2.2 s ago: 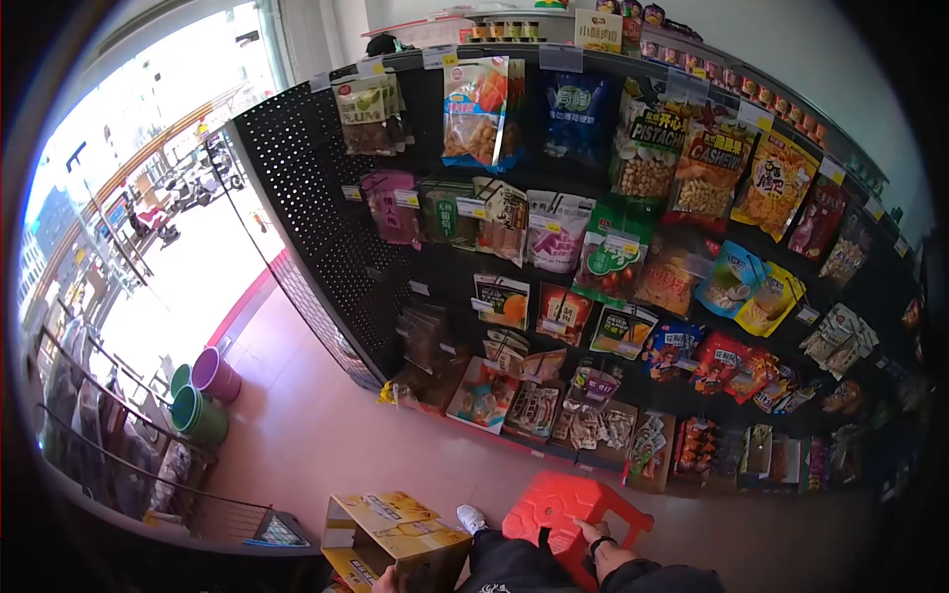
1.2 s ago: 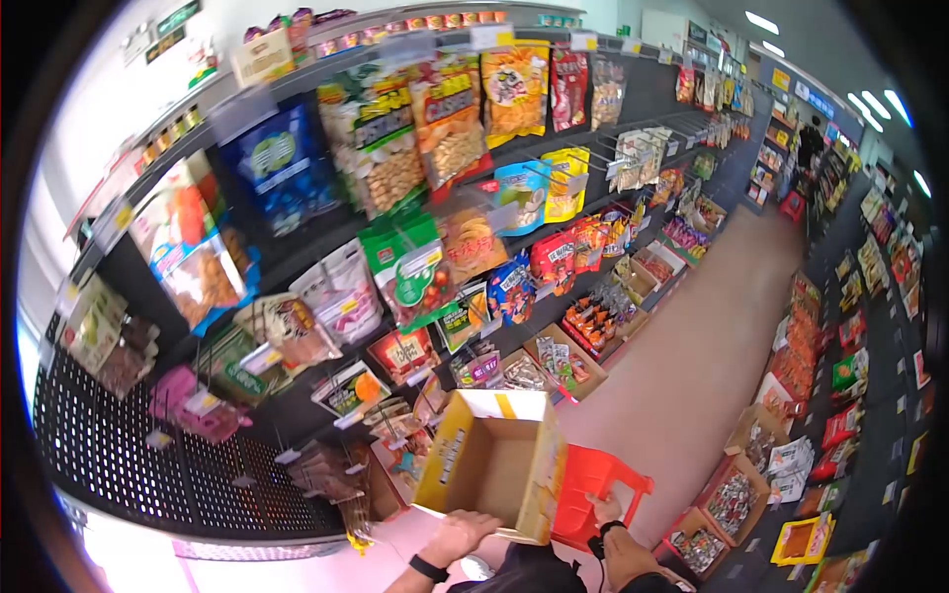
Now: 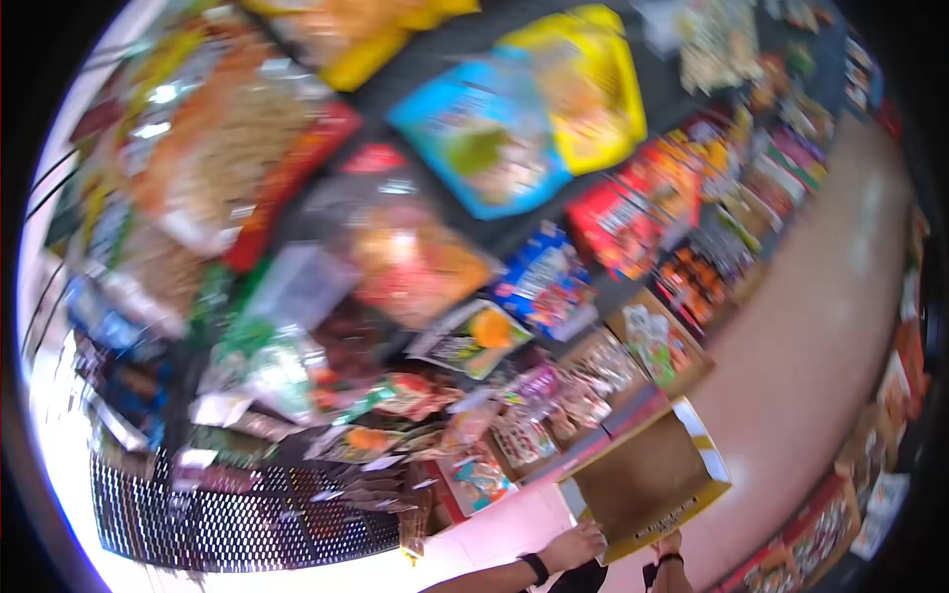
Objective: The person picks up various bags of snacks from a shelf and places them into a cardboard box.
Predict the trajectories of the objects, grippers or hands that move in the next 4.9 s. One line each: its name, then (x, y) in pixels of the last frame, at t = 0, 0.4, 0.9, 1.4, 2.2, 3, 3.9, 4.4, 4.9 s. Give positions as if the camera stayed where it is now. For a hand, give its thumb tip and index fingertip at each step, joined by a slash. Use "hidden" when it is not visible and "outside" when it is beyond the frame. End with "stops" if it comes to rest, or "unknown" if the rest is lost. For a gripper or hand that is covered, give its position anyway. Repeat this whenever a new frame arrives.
green bag of red dates: (267, 363) (267, 363) (291, 361) (332, 436) (639, 493) hidden (671, 455) (671, 455) hidden
green bag of red dates: hidden hidden hidden (311, 328) (311, 328) (311, 328) (353, 416) (573, 503) (673, 462)
left hand: (589, 552)/(596, 545) (433, 551)/(444, 537) (275, 436)/(249, 393) (266, 472)/(250, 431) (598, 510)/(608, 483) (314, 458)/(304, 426) (268, 493)/(262, 468) (494, 530)/(512, 494) (493, 532)/(511, 512)
right hand: (667, 525)/(668, 521) (701, 524)/(717, 506) (316, 390)/(333, 357) (319, 454)/(331, 435) (662, 512)/(667, 500) (426, 456)/(432, 424) (329, 461)/(348, 439) (571, 537)/(583, 517) (633, 477)/(645, 469)

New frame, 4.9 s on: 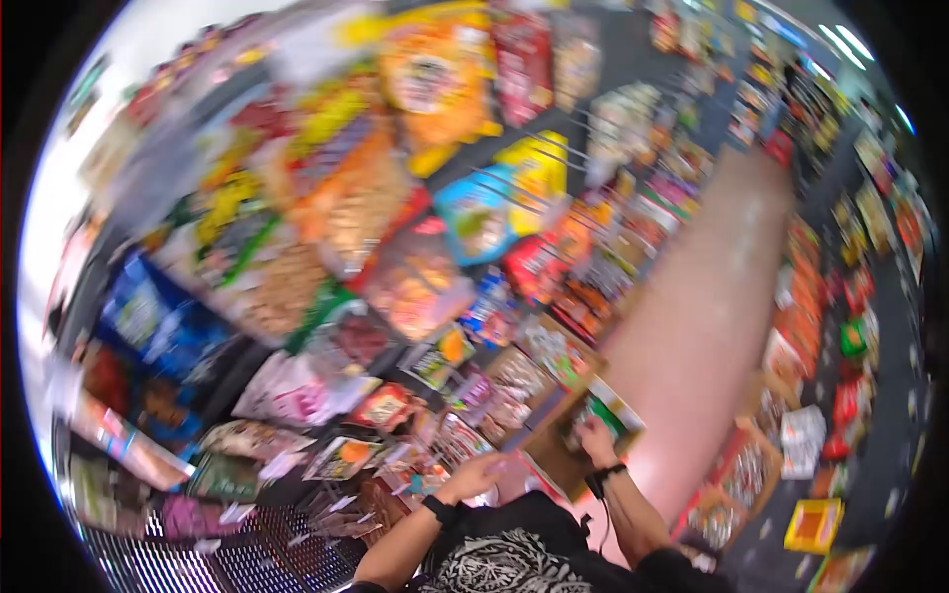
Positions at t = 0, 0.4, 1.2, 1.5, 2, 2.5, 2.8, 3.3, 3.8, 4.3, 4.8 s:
green bag of red dates: (344, 334) (344, 334) (344, 334) (344, 334) (345, 343) (387, 416) (398, 420) (586, 448) (577, 446) stops
left hand: (503, 475)/(508, 460) (438, 505)/(440, 490) (429, 507)/(432, 490) (381, 468)/(378, 450) (336, 390)/(316, 370) (360, 472)/(353, 453) (371, 469)/(368, 449) (535, 486)/(533, 456) (452, 514)/(447, 496) (408, 502)/(404, 483) (401, 499)/(399, 479)
right hand: (576, 424)/(581, 421) outside unknown

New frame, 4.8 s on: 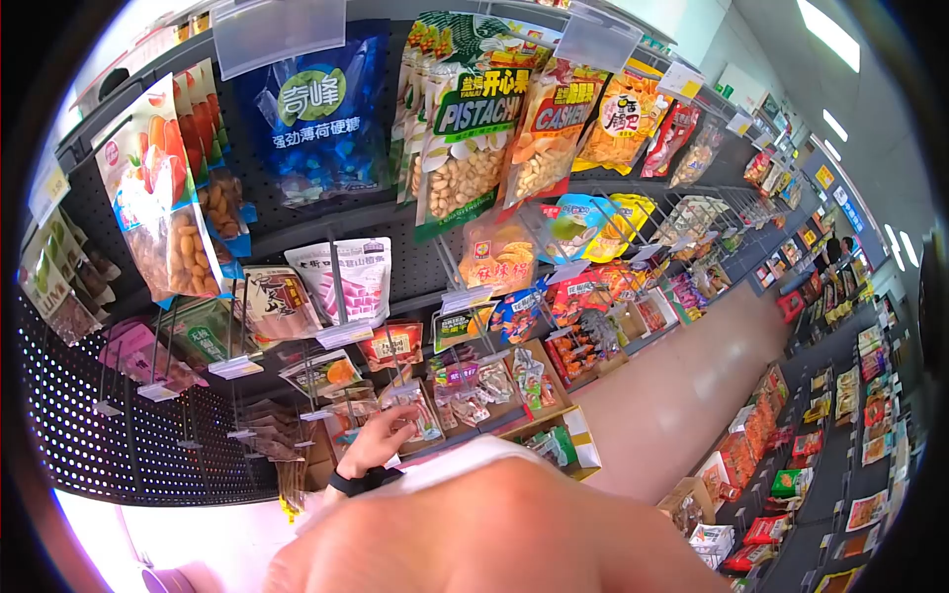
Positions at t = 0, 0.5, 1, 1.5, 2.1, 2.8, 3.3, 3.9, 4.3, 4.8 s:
white and purple snack bags: (342, 280) (342, 280) (342, 280) (342, 280) (347, 284) (374, 370) (500, 449) (547, 452) (523, 467) (523, 467)
left hand: (412, 429)/(414, 410) (422, 436)/(421, 417) (420, 437)/(419, 419) (379, 403)/(381, 382) (328, 328)/(312, 304) (322, 379)/(326, 361) (458, 442)/(462, 435) (438, 490)/(436, 478) (356, 477)/(349, 461) (268, 354)/(242, 336)

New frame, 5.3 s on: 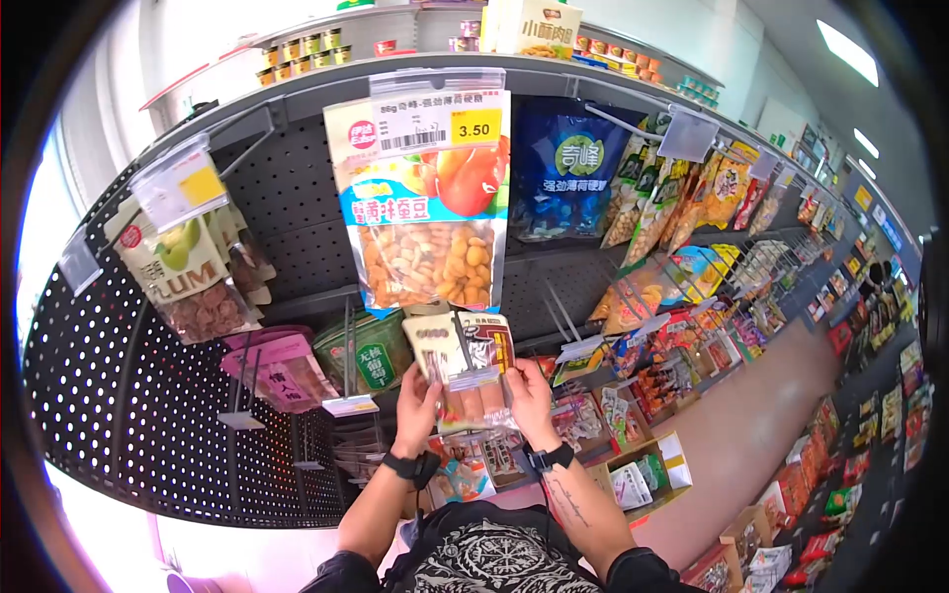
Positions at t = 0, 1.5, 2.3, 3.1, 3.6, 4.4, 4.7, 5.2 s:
cream and brown snack bag: (466, 369) (655, 467) hidden (641, 479) (641, 479) hidden hidden hidden
cream and brown snack bag: hidden (444, 323) (457, 330) (470, 424) (549, 465) (655, 471) (638, 479) (638, 479)
left hand: (438, 384)/(425, 364) (636, 468)/(634, 457) (455, 366)/(433, 342) (422, 438)/(421, 425) (523, 462)/(526, 458) (627, 467)/(621, 453) (513, 460)/(505, 447) (362, 393)/(329, 372)
right hand: (509, 369)/(508, 364) (667, 485)/(663, 486) (496, 348)/(506, 322) (522, 426)/(515, 421) (594, 468)/(587, 468) (669, 479)/(665, 481) (653, 451)/(658, 439) (410, 374)/(417, 351)

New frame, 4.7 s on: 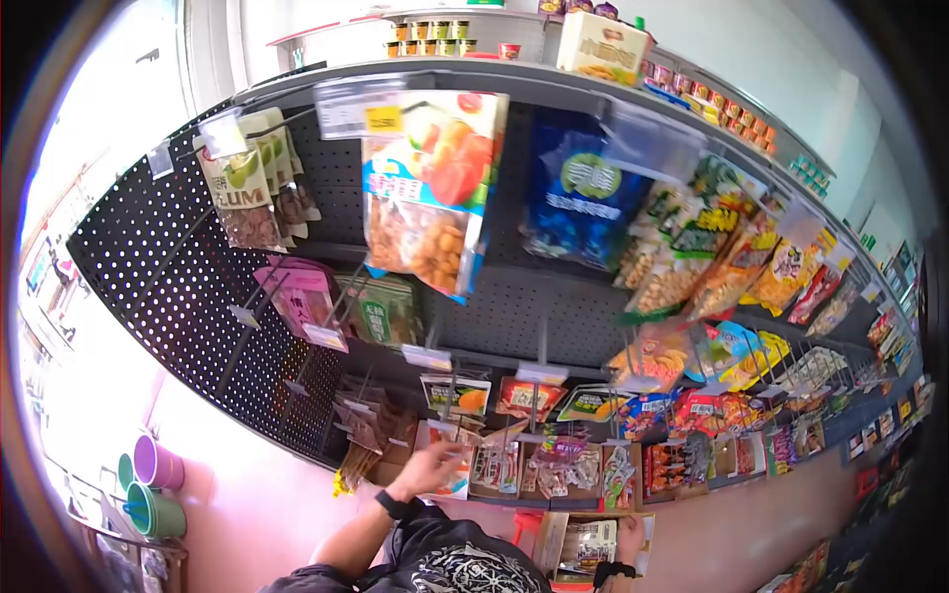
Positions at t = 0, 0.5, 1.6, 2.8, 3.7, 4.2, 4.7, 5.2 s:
green raisin bag: (383, 311) (382, 312) (421, 451) hidden (593, 552) (593, 552) (593, 552) hidden
green raisin bag: hidden hidden (383, 303) (383, 303) (373, 356) (335, 374) (517, 500) (610, 553)
left hand: (458, 460)/(458, 446) (358, 343)/(339, 315) (389, 438)/(392, 442) (403, 425)/(407, 413) (331, 370)/(341, 368) (314, 375)/(324, 366) (489, 488)/(488, 493) (601, 544)/(613, 537)
right hand: (617, 524)/(629, 515) (403, 343)/(420, 327) (443, 476)/(457, 469) (589, 491)/(594, 482) (373, 372)/(385, 365) (353, 393)/(362, 382) (534, 522)/(534, 519) (616, 575)/(619, 576)

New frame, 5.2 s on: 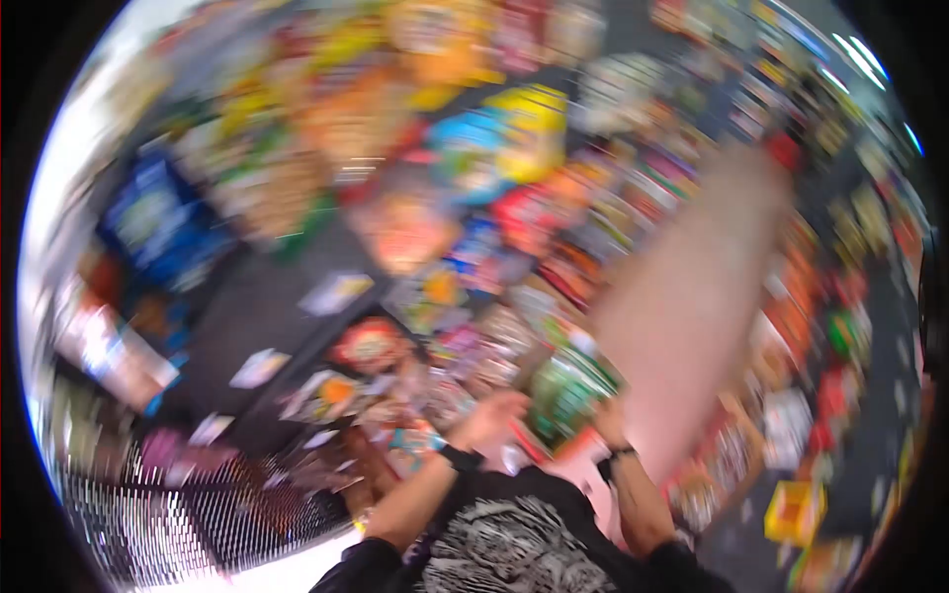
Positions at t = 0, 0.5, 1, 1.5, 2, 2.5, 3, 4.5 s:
pink bag of dried plums: (181, 451) (181, 451) (174, 459) (183, 516) (220, 522) (435, 449) (564, 391) (297, 550)
pink bag of dried plums: hidden hidden hidden (176, 446) (176, 446) (176, 446) (176, 446) (195, 517)
left hand: (517, 416)/(524, 400) (281, 490)/(280, 482) (194, 486)/(177, 481) (186, 518)/(188, 511) (221, 527)/(221, 518) (381, 480)/(384, 454) (376, 481)/(378, 463) (184, 528)/(189, 528)
right hand: (594, 406)/(600, 403) (492, 369)/(490, 358) (207, 474)/(201, 441) (209, 505)/(215, 501) (246, 522)/(257, 515) (480, 447)/(479, 446) (597, 430)/(576, 412) (207, 512)/(208, 504)

